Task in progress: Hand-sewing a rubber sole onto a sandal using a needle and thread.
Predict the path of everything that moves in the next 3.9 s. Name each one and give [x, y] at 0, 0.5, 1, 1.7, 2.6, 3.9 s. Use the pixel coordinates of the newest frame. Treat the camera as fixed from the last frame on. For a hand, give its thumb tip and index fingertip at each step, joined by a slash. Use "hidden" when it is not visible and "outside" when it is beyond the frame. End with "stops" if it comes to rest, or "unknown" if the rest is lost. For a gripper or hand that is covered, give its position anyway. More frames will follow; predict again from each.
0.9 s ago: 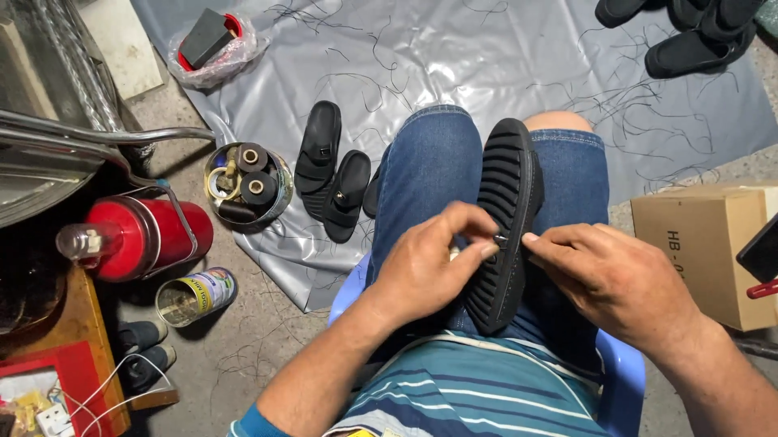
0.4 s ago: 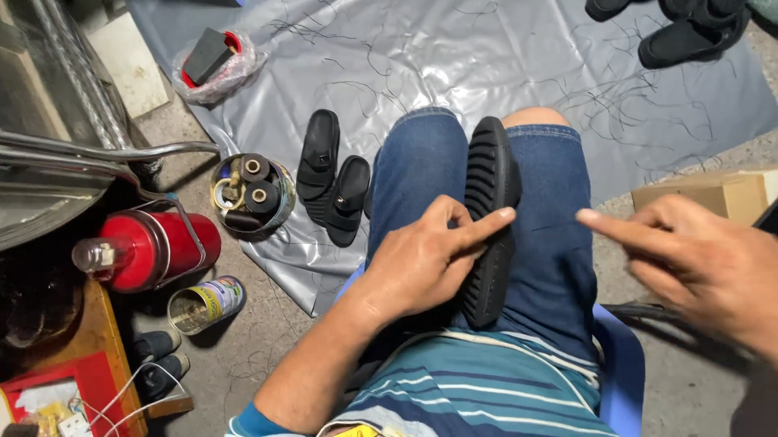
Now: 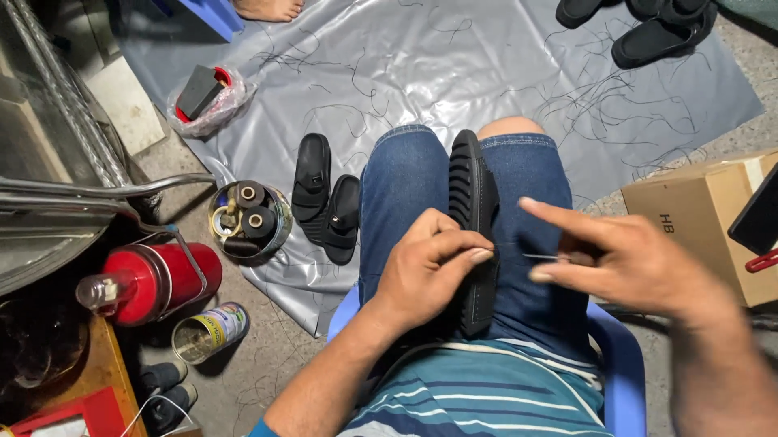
sewing needle with thread: [543, 256] [527, 268] [515, 234] [523, 225] hidden [478, 248]
left hand: [485, 252]/[491, 245] [461, 295]/[467, 287] [443, 280]/[457, 270] [405, 241]/[429, 220] [472, 267]/[460, 242] [476, 283]/[470, 262]
right hand: [540, 280]/[518, 218] [512, 269]/[515, 270] [507, 244]/[506, 233] [514, 243]/[501, 226] [530, 253]/[483, 231] [508, 264]/[495, 249]

